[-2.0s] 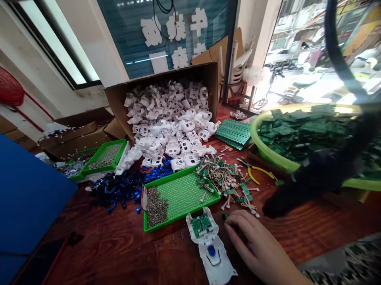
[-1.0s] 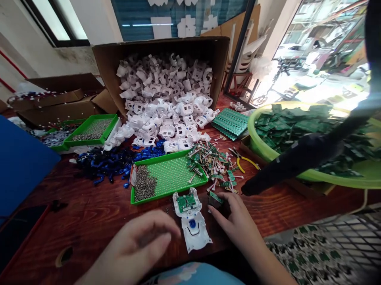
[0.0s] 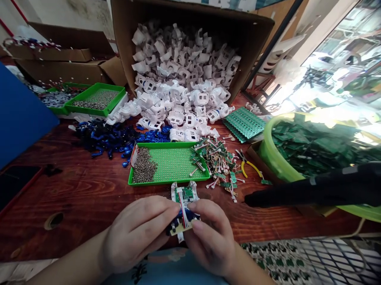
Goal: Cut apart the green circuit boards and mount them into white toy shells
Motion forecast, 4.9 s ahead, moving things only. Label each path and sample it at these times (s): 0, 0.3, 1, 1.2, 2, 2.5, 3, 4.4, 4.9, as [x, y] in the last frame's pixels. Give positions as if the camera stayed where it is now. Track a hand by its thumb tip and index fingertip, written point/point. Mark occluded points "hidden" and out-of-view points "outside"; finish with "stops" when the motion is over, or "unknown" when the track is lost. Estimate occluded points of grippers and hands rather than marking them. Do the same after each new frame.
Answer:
white toy shell with fitted green board: [185, 200] [185, 200] [185, 200] [185, 200] [185, 200] [185, 200] [185, 200] [186, 210] [183, 207]
small green circuit board with ribbon wire: [182, 226] [184, 230] [175, 247] [172, 248] [172, 221] [206, 190] [193, 188] [189, 222] [182, 219]
left hand: [164, 229]/[181, 210] [160, 234]/[178, 217] [150, 247]/[171, 237] [151, 249]/[169, 235] [163, 224]/[163, 228] [177, 214]/[175, 224] [177, 231]/[173, 236] [186, 228]/[187, 215] [185, 222]/[181, 211]
right hand: [192, 228]/[192, 221] [194, 236]/[207, 224] [192, 246]/[189, 244] [190, 245]/[185, 245] [175, 242]/[178, 217] [202, 204]/[208, 187] [194, 200]/[196, 185] [195, 235]/[190, 218] [189, 234]/[184, 218]

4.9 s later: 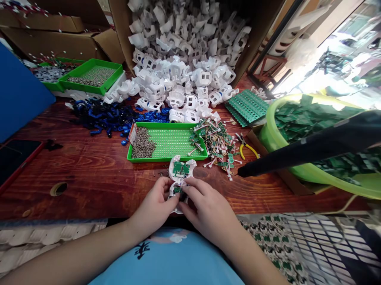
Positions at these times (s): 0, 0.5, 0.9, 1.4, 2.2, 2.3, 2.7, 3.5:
white toy shell with fitted green board: [180, 180] [171, 184] [168, 187] [156, 185] [121, 162] [125, 158] [136, 159] [127, 157]
small green circuit board with ribbon wire: [179, 190] [171, 196] [167, 200] [162, 195] [127, 175] [131, 172] [143, 174] [138, 172]
black electric screwdriver: [314, 150] [314, 150] [314, 150] [314, 150] [314, 150] [293, 160] [251, 145] [192, 106]
left hand: [181, 192]/[178, 184] [168, 197]/[166, 182] [164, 201]/[162, 188] [163, 194]/[170, 181] [132, 173]/[135, 166] [136, 170]/[139, 163] [149, 170]/[150, 165] [143, 168]/[148, 164]
right hand: [185, 202]/[181, 189] [182, 203]/[180, 195] [177, 203]/[176, 195] [168, 196]/[169, 189] unknown

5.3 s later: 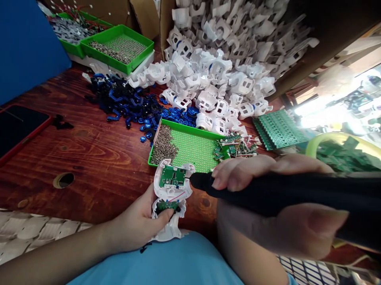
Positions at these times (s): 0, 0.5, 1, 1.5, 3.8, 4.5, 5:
white toy shell with fitted green board: [171, 196] [170, 195] [158, 186] [156, 183] [158, 188] [160, 191] [162, 192]
small green circuit board with ribbon wire: [168, 206] [167, 205] [156, 194] [155, 191] [157, 197] [159, 201] [161, 204]
black electric screwdriver: [286, 198] [287, 202] [276, 141] [261, 141] [274, 246] [263, 146] [270, 156]
left hand: [175, 205]/[179, 184] [175, 203]/[178, 182] [165, 193]/[165, 178] [166, 192]/[164, 177] [166, 198]/[165, 181] [167, 201]/[165, 176] [166, 203]/[164, 176]

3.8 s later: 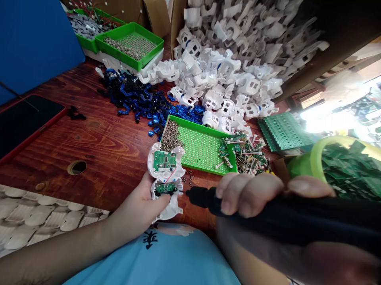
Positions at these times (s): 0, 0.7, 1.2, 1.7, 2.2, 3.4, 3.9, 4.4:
white toy shell with fitted green board: [166, 179] [168, 182] [170, 183] [172, 186] [172, 187] [172, 189] [169, 193] [168, 193]
small green circuit board with ribbon wire: [166, 188] [167, 191] [169, 194] [170, 196] [171, 197] [168, 199] [167, 202] [165, 202]
black electric screwdriver: [286, 222] [273, 141] [280, 149] hidden hidden hidden hidden [232, 242]
left hand: [174, 188]/[172, 173] [175, 191]/[172, 169] [175, 193]/[172, 169] [177, 199]/[176, 174] [180, 199]/[178, 176] [176, 197]/[176, 177] [174, 199]/[177, 179] [173, 199]/[174, 174]

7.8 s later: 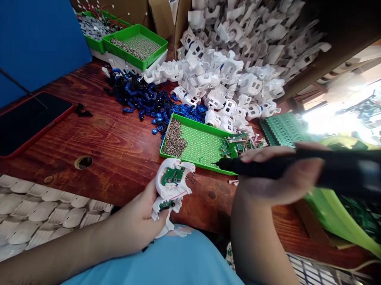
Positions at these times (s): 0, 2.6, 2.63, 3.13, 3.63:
white toy shell with fitted green board: [171, 196] [182, 201] [182, 201] [180, 200] [166, 180]
small green circuit board with ribbon wire: [167, 205] [179, 210] [179, 210] [177, 209] [165, 188]
black electric screwdriver: [307, 169] hidden hidden [281, 202] [283, 140]
left hand: [172, 204]/[173, 169] [183, 213]/[188, 179] [183, 214]/[188, 179] [181, 213]/[186, 181] [172, 194]/[171, 172]

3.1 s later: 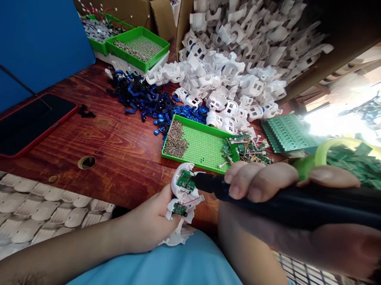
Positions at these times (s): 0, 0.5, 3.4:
white toy shell with fitted green board: [183, 200] [168, 181] [182, 191]
small green circuit board with ribbon wire: [180, 210] [167, 188] [181, 200]
black electric screwdriver: [286, 203] [287, 141] hidden
left hand: [183, 213]/[188, 181] [175, 195]/[174, 172] [188, 205]/[184, 175]

